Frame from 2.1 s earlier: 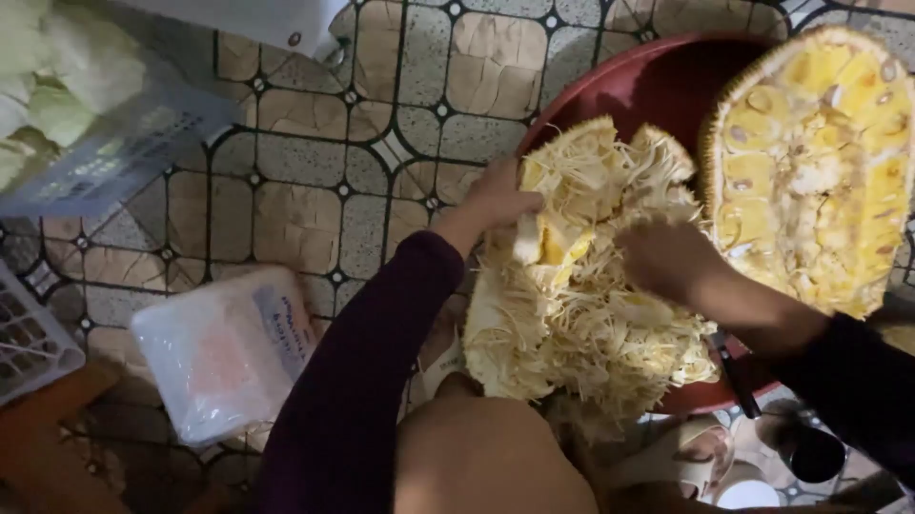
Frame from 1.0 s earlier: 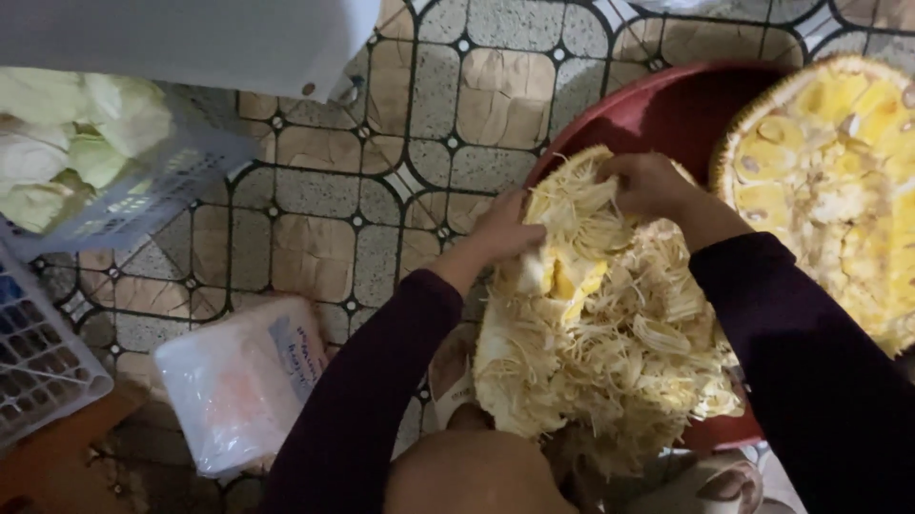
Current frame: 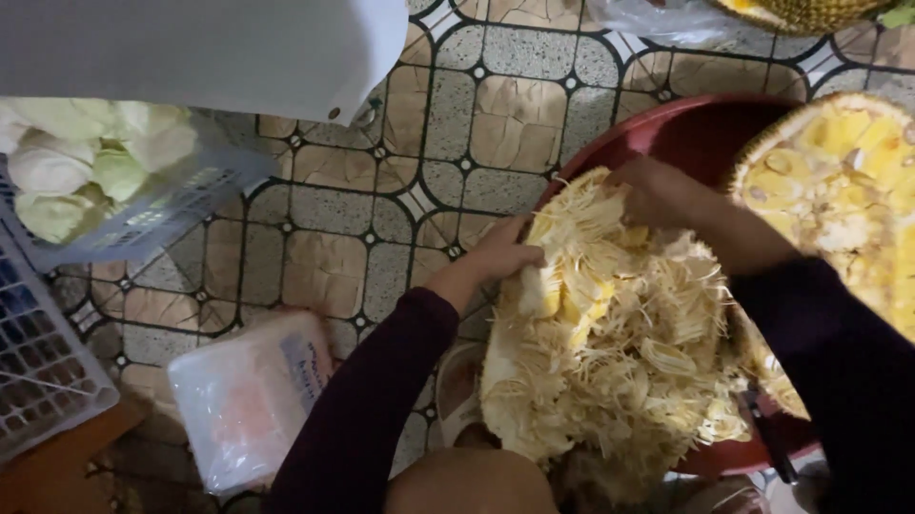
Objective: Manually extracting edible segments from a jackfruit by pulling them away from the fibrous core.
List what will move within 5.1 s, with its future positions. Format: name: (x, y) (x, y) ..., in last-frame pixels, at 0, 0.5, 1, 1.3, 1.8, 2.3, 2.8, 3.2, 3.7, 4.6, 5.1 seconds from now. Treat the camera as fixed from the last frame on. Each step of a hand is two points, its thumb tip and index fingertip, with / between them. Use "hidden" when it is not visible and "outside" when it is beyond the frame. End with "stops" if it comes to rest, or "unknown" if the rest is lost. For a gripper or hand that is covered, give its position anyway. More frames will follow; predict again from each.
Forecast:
fibrous torn jackfruit section: (608, 326) (595, 326) (590, 324) (586, 328) (597, 322) (602, 322) (595, 328) (600, 325) stops
plump yellow jackfruit pod: hidden hidden hidden (614, 233) (600, 305) (584, 385) stops
long yellow jackfruit pod: hidden hidden hidden hidden hidden hidden hidden hidden (650, 343) (598, 374) hidden
left hand: (544, 263)/(533, 222) (554, 268)/(539, 232) (556, 265)/(534, 223) (564, 263)/(536, 221) (562, 261)/(538, 229) (561, 262)/(540, 220) (556, 263)/(535, 221) (555, 262)/(534, 213) (557, 256)/(532, 210) (542, 257)/(533, 214) (549, 265)/(531, 216)
right hand: (623, 221)/(608, 181) (624, 224)/(639, 222) (594, 244)/(624, 242) (585, 235)/(621, 226) (617, 240)/(641, 226) (604, 349)/(629, 308) (605, 278)/(608, 251) (602, 260)/(601, 226) (656, 373)/(632, 329) (622, 218)/(616, 201) (642, 215)/(635, 197)

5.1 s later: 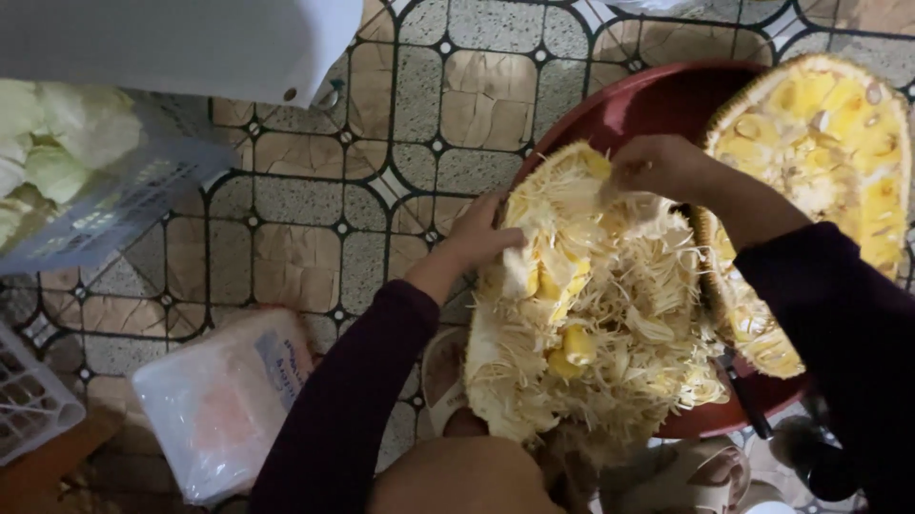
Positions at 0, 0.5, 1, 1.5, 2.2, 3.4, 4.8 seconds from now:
fibrous torn jackfruit section: (586, 297) (586, 298) (576, 296) (594, 308) (609, 353) stops
yellow jackfruit pod with white strands: (578, 344) (578, 344) (578, 344) (578, 344) (578, 344) hidden (598, 322)
small thin jackfruit pod: (598, 166) (594, 164) (615, 150) (661, 213) (759, 408) (789, 503) hidden
left hand: (527, 245)/(508, 197) (529, 241)/(510, 200) (533, 242)/(509, 200) (592, 214)/(574, 178) (768, 472)/(805, 471) outside (607, 329)/(594, 304)
right hand: (618, 189)/(610, 171) (615, 173)/(617, 160) (606, 158)/(611, 163) (665, 231)/(676, 212) (781, 404)/(766, 370) (851, 447)/(851, 422) (819, 375)/(820, 358)

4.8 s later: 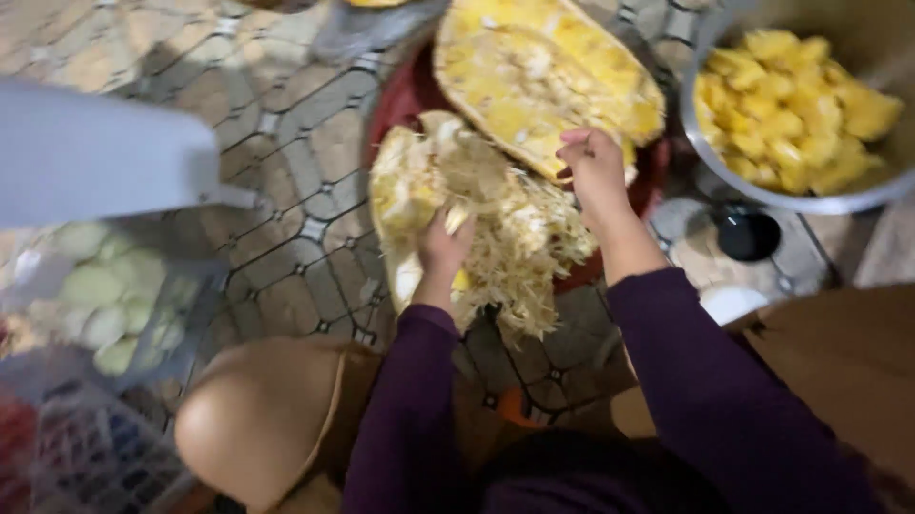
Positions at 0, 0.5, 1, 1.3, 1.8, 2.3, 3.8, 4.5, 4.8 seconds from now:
long yellow jackfruit pod: hidden hidden hidden hidden hidden hidden hidden (452, 166) (427, 185)
yellow jackfruit pod with white strands: (457, 217) (454, 186) (406, 229) (443, 250) (432, 211) (432, 218) hidden hidden hidden
left hand: (470, 219)/(453, 209) (457, 194)/(439, 164) (400, 202)/(407, 206) (449, 209)/(454, 220) (408, 204)/(423, 200) (440, 200)/(446, 201) (475, 224)/(469, 213) (445, 181)/(437, 168) (400, 173)/(411, 201)
right hand: (564, 148)/(566, 139) (466, 182)/(462, 143) (441, 207)/(429, 201) (499, 163)/(477, 156) (449, 212)/(443, 174) (466, 175)/(458, 177) (566, 152)/(570, 142) (464, 173)/(461, 156) (440, 202)/(432, 156)

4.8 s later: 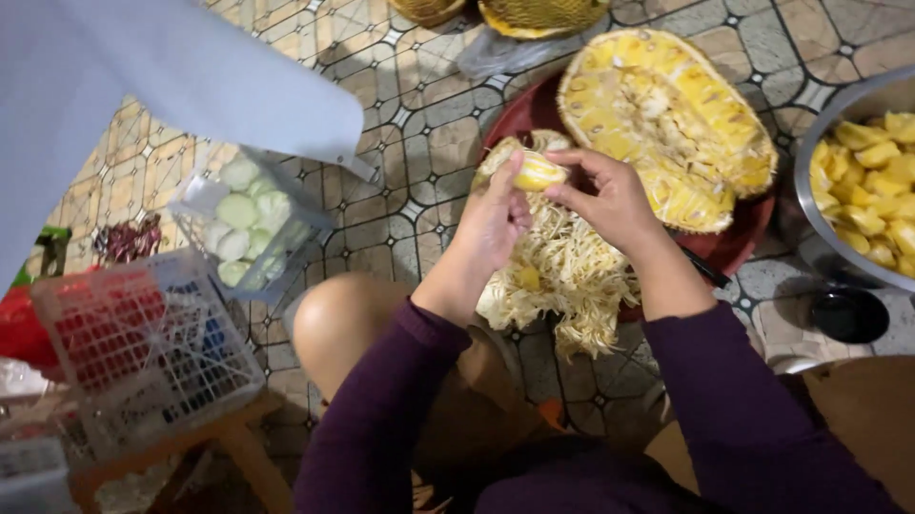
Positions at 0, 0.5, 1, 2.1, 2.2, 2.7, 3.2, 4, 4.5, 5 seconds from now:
long yellow jackfruit pod: (538, 173) (533, 187) (558, 202) (528, 185) (527, 183) (532, 212) (541, 219) (502, 192) (474, 207) (491, 203)
left hand: (521, 154)/(520, 184) (529, 166)/(538, 181) (564, 214)/(567, 193) (508, 162)/(530, 170) (494, 158)/(527, 167) (517, 197)/(513, 182) (502, 173)/(523, 154) (453, 161)/(489, 167) (451, 159)/(462, 194) (436, 174)/(484, 181)
right hand: (545, 191)/(548, 151) (568, 177)/(563, 187) (650, 162)/(629, 151) (602, 169)/(592, 171) (603, 165)/(592, 168) (584, 170)/(575, 174) (543, 192)/(544, 179) (574, 182)/(564, 173) (562, 232)/(560, 208) (509, 234)/(514, 233)

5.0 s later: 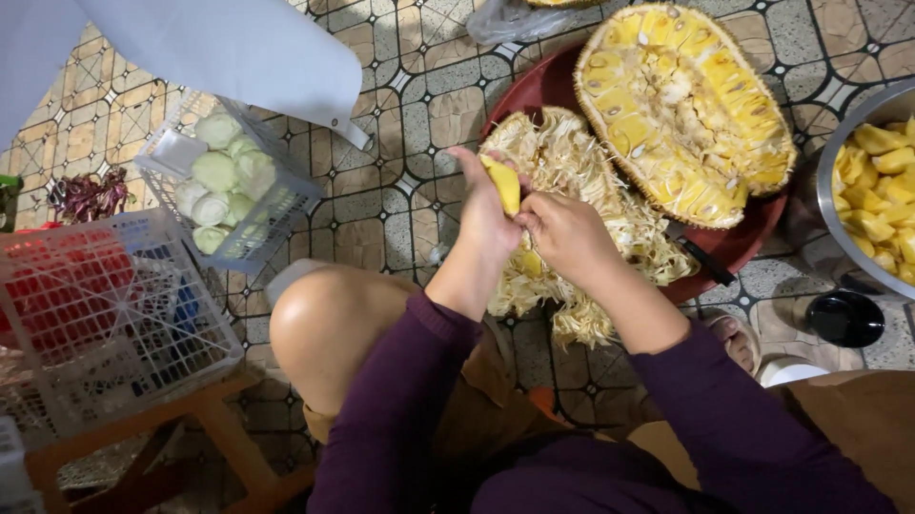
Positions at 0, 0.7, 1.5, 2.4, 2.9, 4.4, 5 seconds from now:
plump yellow jackfruit pod: (530, 264) (530, 264) (530, 264) hidden hidden (612, 160) (596, 161)
long yellow jackfruit pod: (503, 183) (532, 183) (516, 177) (696, 206) hidden hidden hidden
left hand: (446, 147)/(497, 157) (496, 138)/(559, 133) (496, 143)/(535, 149) (557, 246)/(548, 240) (530, 296)/(532, 267) (611, 176)/(604, 132) (591, 157)/(586, 139)
right hand: (520, 218)/(525, 217) (581, 167)/(576, 154) (589, 173)/(585, 178) (709, 181)/(711, 167) (736, 172)/(737, 171) (636, 161)/(637, 139) (623, 172)/(621, 155)

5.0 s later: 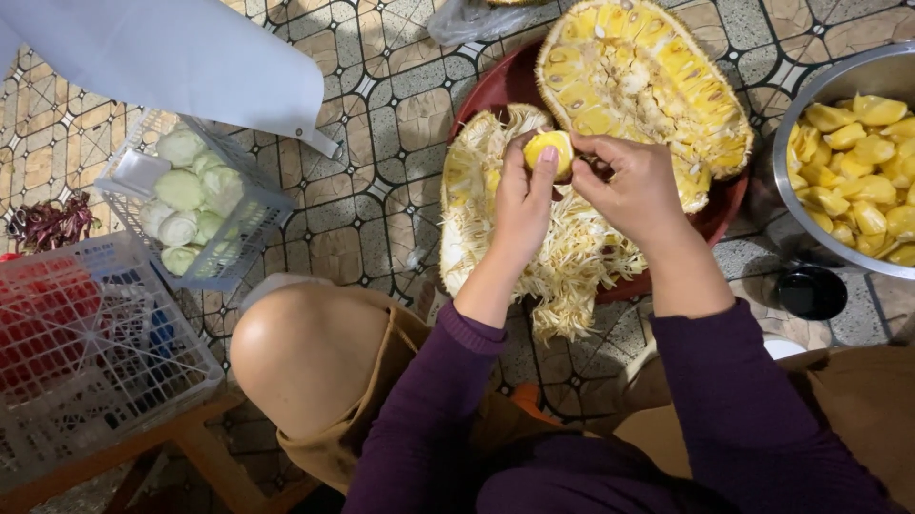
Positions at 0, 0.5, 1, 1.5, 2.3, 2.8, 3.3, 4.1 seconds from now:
fibrous torn jackfruit section: (555, 231) (555, 231) (555, 231) (555, 231) (519, 218) (522, 211) (523, 203) (511, 208)
plump yellow jackfruit pod: (548, 154) (543, 151) (552, 164) (798, 154) hidden hidden hidden hidden
left hand: (544, 151)/(539, 133) (531, 147)/(535, 133) (561, 159)/(557, 140) (481, 116)/(473, 94) (485, 209)/(484, 199) (482, 197)/(456, 168) (481, 162)/(460, 172) (444, 189)/(444, 195)
right hand: (575, 163)/(572, 147) (562, 153)/(566, 138) (613, 162)/(596, 150) (801, 142)/(791, 143) (553, 203)/(550, 195) (562, 198)/(563, 195) (544, 236)/(540, 234) (487, 192)/(485, 185)

